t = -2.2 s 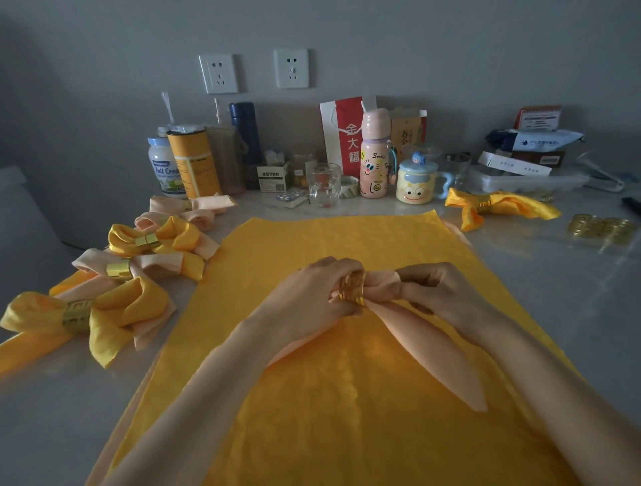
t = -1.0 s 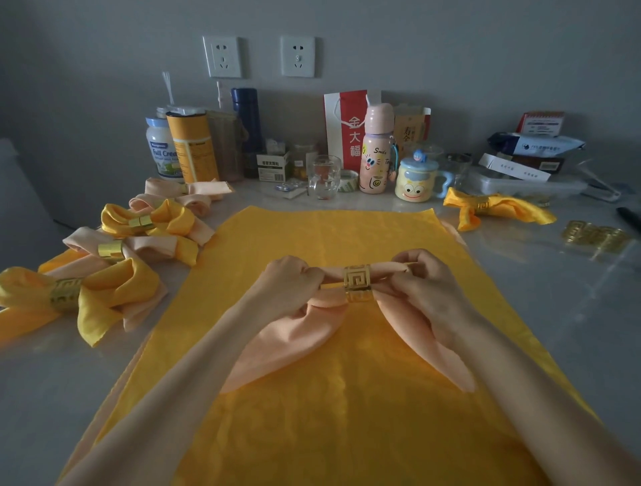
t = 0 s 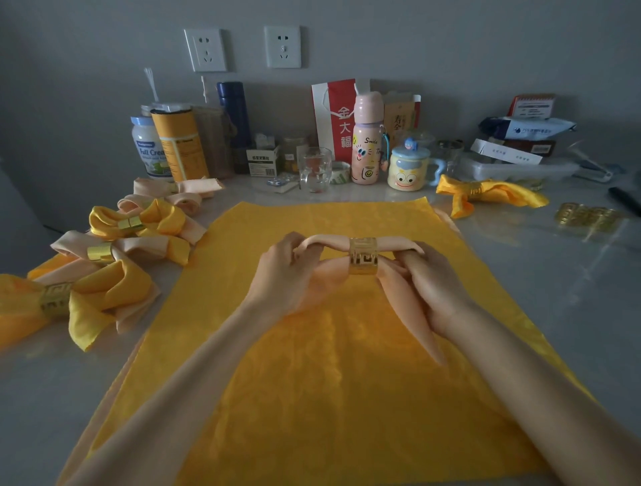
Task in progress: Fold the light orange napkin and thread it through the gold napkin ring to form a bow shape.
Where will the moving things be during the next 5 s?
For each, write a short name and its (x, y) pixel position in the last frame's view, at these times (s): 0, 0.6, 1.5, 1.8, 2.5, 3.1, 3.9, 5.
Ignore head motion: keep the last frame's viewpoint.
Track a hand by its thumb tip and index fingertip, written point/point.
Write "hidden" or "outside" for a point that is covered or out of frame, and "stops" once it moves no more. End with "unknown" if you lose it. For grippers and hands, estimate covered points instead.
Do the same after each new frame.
light orange napkin: (356, 261) (343, 281) (344, 291) (342, 295) (328, 296) (349, 271) (345, 265) (362, 277)
gold napkin ring: (364, 256) (354, 275) (363, 284) (373, 285) (355, 284) (355, 262) (346, 249) (354, 273)
left hand: (315, 242)/(319, 258) (310, 267)/(318, 278) (309, 280)/(319, 281) (318, 280)/(332, 277) (320, 282)/(338, 277) (314, 260)/(319, 274) (313, 261)/(328, 266) (363, 266)/(360, 283)
right hand: (394, 252)/(383, 250) (382, 260)/(402, 261) (381, 280)/(382, 285) (368, 292)/(362, 255) (342, 308)/(346, 258) (386, 250)/(393, 240) (344, 265)/(357, 294) (357, 308)/(354, 281)

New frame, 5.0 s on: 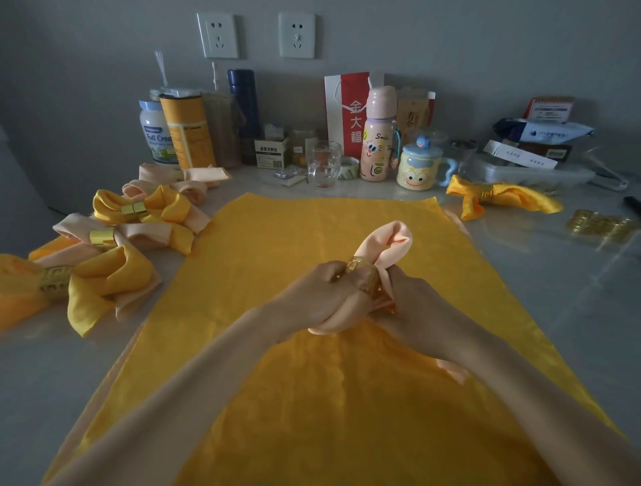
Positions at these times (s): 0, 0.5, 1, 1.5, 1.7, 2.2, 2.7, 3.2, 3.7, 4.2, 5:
light orange napkin: (369, 276) (361, 277) (320, 332) (319, 303) (331, 287) (375, 227) (281, 243) (169, 276) (100, 321) outside outside
gold napkin ring: (361, 271) (365, 265) (331, 318) (326, 283) (339, 271) (390, 228) (283, 240) (181, 260) (115, 301) outside (0, 322)
left hand: (370, 265)/(365, 282) (362, 255)/(356, 272) (378, 256)/(368, 271) (293, 230)/(308, 248) (351, 240)/(354, 276) (319, 252)/(344, 251) (283, 219)/(298, 233) (177, 282)/(201, 260) (86, 345)/(120, 296) outside outside
right hand: (361, 306)/(360, 279) (362, 292)/(352, 274) (345, 338)/(337, 328) (339, 313)/(339, 298) (347, 299)/(368, 323) (369, 240)/(364, 264) (254, 293)/(281, 265) (232, 253)/(220, 258) (178, 282)/(195, 275) outside/(24, 364) (10, 322)/(46, 325)

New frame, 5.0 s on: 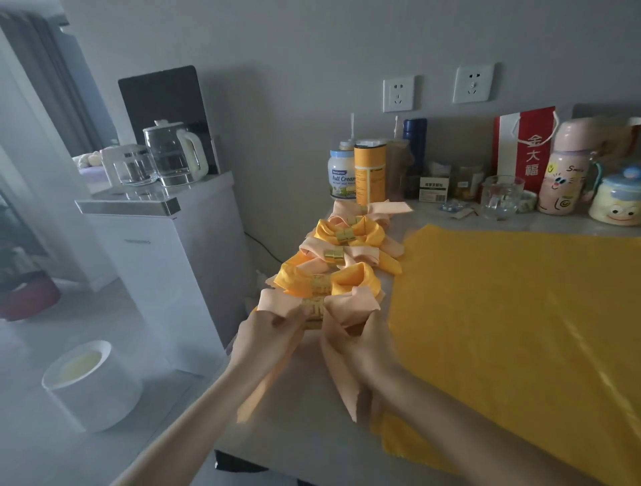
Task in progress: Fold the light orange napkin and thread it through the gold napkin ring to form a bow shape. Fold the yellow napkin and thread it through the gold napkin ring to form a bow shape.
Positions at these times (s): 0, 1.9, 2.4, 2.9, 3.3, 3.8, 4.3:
yellow satin napkin: (521, 326) (555, 322) (548, 352) (561, 388) (529, 373) (553, 384) (608, 373)
left hand: (302, 304)/(295, 336) outside unknown
right hand: (326, 310)/(335, 317) outside outside outside (623, 298)/(627, 303) outside outside

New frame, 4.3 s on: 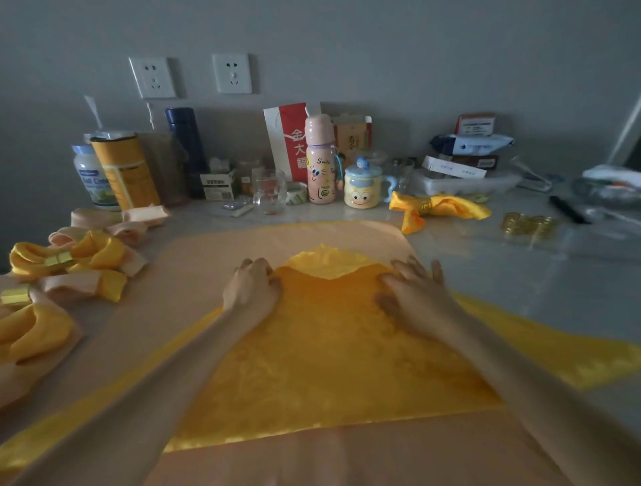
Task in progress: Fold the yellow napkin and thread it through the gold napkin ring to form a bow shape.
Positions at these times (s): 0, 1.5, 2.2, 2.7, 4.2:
yellow satin napkin: (335, 351) (350, 337) (370, 315) (375, 302) (341, 302)
left hand: (274, 271)/(269, 270) (331, 239)/(326, 240) (335, 222)/(331, 228) (395, 319)/(388, 288) (319, 361)/(296, 314)
right hand: (373, 292)/(377, 276) (350, 301)/(352, 273) (395, 292)/(397, 265) (400, 291)/(404, 264) (359, 360)/(356, 303)

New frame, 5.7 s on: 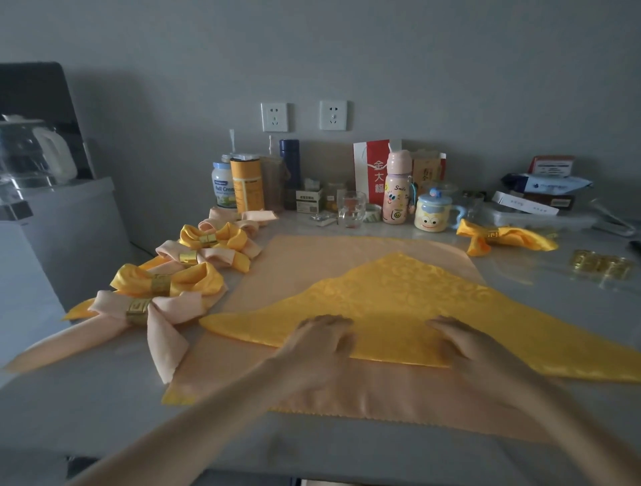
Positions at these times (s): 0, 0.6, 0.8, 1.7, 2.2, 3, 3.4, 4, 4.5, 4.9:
yellow satin napkin: (393, 316) (388, 308) (393, 312) (407, 327) (401, 309) (396, 316) (393, 320) (392, 319) stops
left hand: (353, 328)/(351, 315) (409, 322)/(418, 298) (462, 339)/(445, 310) (365, 266)/(352, 258) unknown
right hand: (435, 338)/(424, 312) (439, 325)/(432, 301) (490, 338)/(488, 314) (436, 273)/(438, 260) (425, 256)/(440, 264) (423, 265)/(413, 261) (428, 265)/(415, 265) (405, 253)/(392, 245) (400, 268)/(399, 256) (412, 267)/(402, 256)

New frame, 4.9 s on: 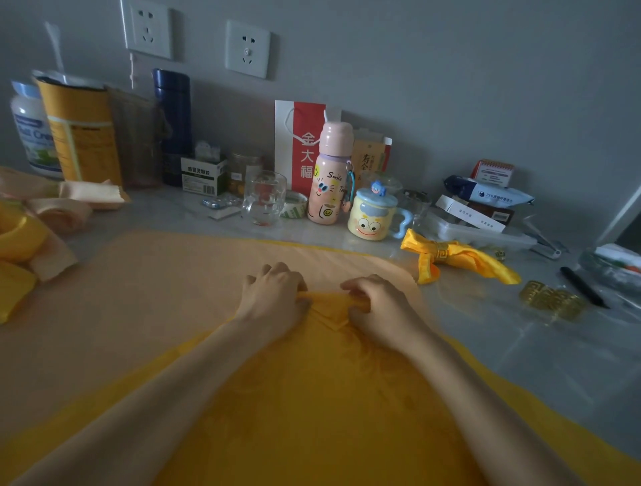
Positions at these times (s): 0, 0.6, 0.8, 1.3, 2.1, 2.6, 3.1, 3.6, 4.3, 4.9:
yellow satin napkin: (320, 401) (323, 419) (320, 420) (330, 420) (314, 423) (313, 429) (310, 434) (327, 431) (324, 435) (320, 448)
left hand: (311, 288)/(306, 278) (316, 315)/(310, 313) (317, 317)/(307, 312) (324, 318)/(306, 293) (320, 327)/(318, 304) (328, 313)/(328, 312) (322, 336)/(308, 338) (325, 341)/(310, 310) (336, 324)/(328, 316) (332, 353)/(314, 353)
right hand: (349, 307)/(336, 287) (364, 318)/(346, 321) (332, 298)/(323, 300) (362, 300)/(364, 294) (352, 327)/(347, 316) (361, 325)/(356, 324) (314, 323)/(302, 303) (399, 319)/(395, 300) (395, 343)/(385, 334) (353, 349)/(334, 326)

